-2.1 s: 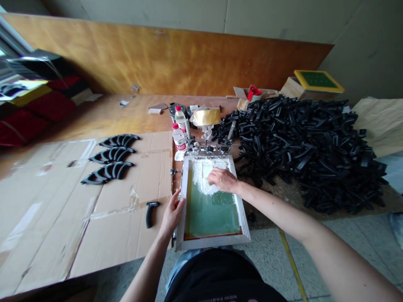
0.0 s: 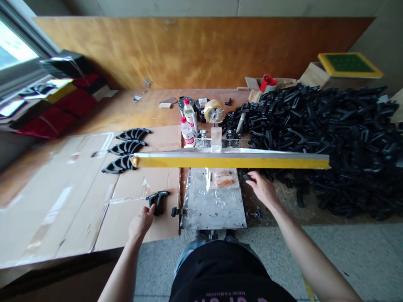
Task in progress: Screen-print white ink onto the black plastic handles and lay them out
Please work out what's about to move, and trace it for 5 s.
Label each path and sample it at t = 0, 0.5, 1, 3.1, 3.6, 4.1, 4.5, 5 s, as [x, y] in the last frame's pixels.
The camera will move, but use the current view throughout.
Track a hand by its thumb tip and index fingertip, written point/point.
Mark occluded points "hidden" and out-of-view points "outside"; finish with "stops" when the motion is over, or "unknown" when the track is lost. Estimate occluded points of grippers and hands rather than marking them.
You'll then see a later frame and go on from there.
yellow-edged screen-printing frame: [224, 157] [220, 154] [218, 189] [217, 157] [217, 157] [219, 185] [218, 195] [217, 193]
small wooden squeegee: [216, 138] [216, 138] [216, 138] [216, 138] [216, 138] [216, 138] [216, 138] [217, 175]
black plastic handle: [248, 178] [218, 176] hidden [153, 202] [149, 205] [144, 210] stops
left hand: [156, 206]/[154, 211] [172, 155]/[181, 152] [174, 181]/[185, 178] [165, 203]/[168, 211] unknown
right hand: [249, 181]/[247, 176] [219, 181]/[216, 177] [244, 160]/[243, 160] [245, 170]/[236, 167] [229, 180]/[226, 176] [245, 163]/[240, 163] [221, 151]/[220, 139] [220, 176]/[218, 177]

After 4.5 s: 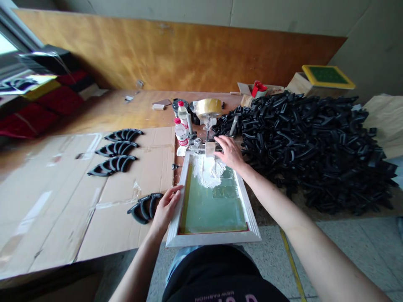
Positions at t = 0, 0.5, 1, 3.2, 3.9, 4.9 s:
yellow-edged screen-printing frame: [212, 195] [211, 194] [211, 195] [213, 189] [210, 194] [212, 154]
small wooden squeegee: [210, 149] [211, 174] [212, 174] [211, 145] [213, 176] [211, 141]
left hand: [182, 193]/[183, 188] [186, 196]/[181, 187] [185, 196]/[180, 187] [168, 178]/[178, 177] [184, 195]/[182, 190] [186, 168]/[191, 168]
right hand: [215, 152]/[214, 140] [214, 177]/[212, 178] [210, 178]/[208, 176] [242, 160]/[238, 158] [215, 181]/[213, 183] [220, 180]/[219, 176]

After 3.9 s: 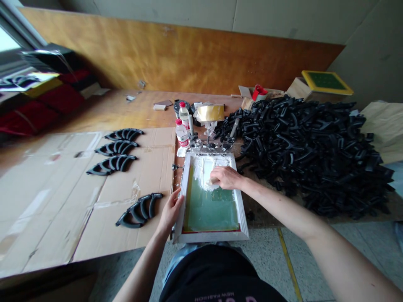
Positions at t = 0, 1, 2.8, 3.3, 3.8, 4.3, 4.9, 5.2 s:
yellow-edged screen-printing frame: [210, 195] [213, 156] [211, 193] [211, 196] [211, 196] [226, 170] [241, 143] [241, 143]
small wooden squeegee: [213, 177] [213, 143] [213, 143] [211, 170] [214, 180] [213, 137] stops
black plastic handle: hidden [212, 179] [117, 232] stops
black plastic handle: hidden hidden hidden hidden hidden [214, 179] [172, 213] [117, 249]
left hand: [184, 195]/[182, 190] [187, 168]/[192, 169] [173, 179]/[180, 180] [185, 195]/[181, 188] [185, 194]/[181, 188] unknown
right hand: [215, 182]/[213, 184] [219, 182]/[219, 177] [240, 160]/[238, 158] [210, 173]/[210, 172] [211, 182]/[209, 180] [240, 152]/[238, 151] [169, 216]/[168, 213] [141, 221]/[139, 213]

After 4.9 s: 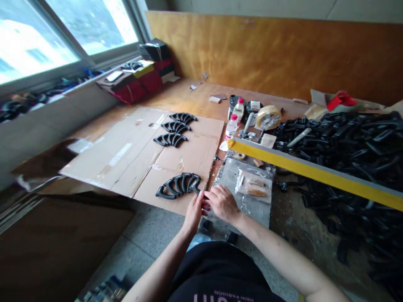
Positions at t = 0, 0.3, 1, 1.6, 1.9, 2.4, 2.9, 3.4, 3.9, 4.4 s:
black plastic handle: [194, 182] [194, 182] [194, 182] [194, 182] [194, 182] [194, 182] [194, 182] [189, 176] [190, 178] [190, 180]
black plastic handle: [186, 182] [186, 182] [185, 179] [187, 175] [187, 174] [187, 174] [177, 178] stops
black plastic handle: [178, 184] [178, 184] [178, 184] [179, 177] [179, 177] [179, 178] [169, 181] stops
black plastic handle: [171, 187] [171, 187] [171, 187] [171, 181] [171, 182] [170, 182] [159, 182] stops
black plastic handle: [163, 192] [163, 192] [163, 192] [160, 189] [160, 189] [158, 189] [150, 186] stops
black plastic handle: [205, 198] [158, 205] [157, 199] [157, 199] [157, 198] [153, 197] hidden hidden hidden hidden
left hand: [203, 193]/[207, 201] [161, 201]/[167, 209] [162, 199]/[165, 206] [169, 196]/[169, 192] [169, 196]/[169, 191] [167, 195]/[168, 193] [164, 189]/[164, 184] stops
right hand: [206, 201]/[205, 197] [180, 193]/[180, 186] [178, 191]/[178, 185] [174, 188]/[179, 187] [175, 187]/[179, 187] [176, 188]/[179, 188] [172, 188]/[172, 186] [181, 184]/[184, 184] [182, 184]/[187, 186] [182, 185]/[185, 188]

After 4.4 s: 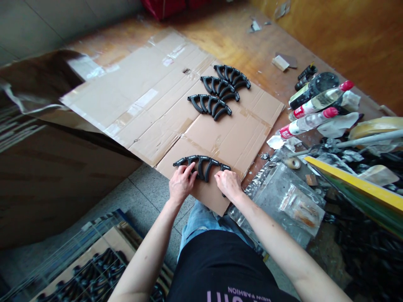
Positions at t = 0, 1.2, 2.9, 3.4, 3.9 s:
black plastic handle: [225, 171] [232, 184] [249, 184] stops
black plastic handle: [210, 168] [208, 152] [204, 131] stops
black plastic handle: [201, 165] [200, 146] [199, 125] stops
black plastic handle: [192, 162] [193, 140] [197, 120] stops
black plastic handle: [182, 164] [187, 136] [198, 116] stops
black plastic handle: hidden [178, 137] [184, 116] stops
white wiping cloth: [276, 142] [276, 142] [273, 141] [288, 140] [269, 177]
left hand: [196, 172]/[194, 163] [203, 158]/[198, 148] [297, 152]/[295, 147] [292, 135]/[284, 141] [276, 170]/[264, 174]
right hand: [216, 175]/[218, 178] [228, 182]/[223, 176] unknown

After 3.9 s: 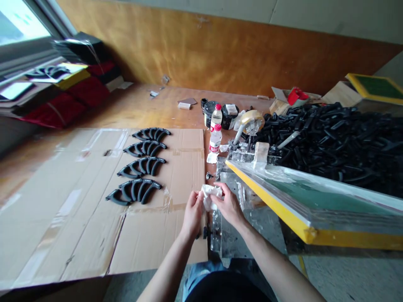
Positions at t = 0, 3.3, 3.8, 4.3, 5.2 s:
white wiping cloth: [211, 195] hidden hidden [230, 196] [230, 199]
clear plastic bottle with red cap: [215, 140] hidden hidden [203, 195] [205, 193]

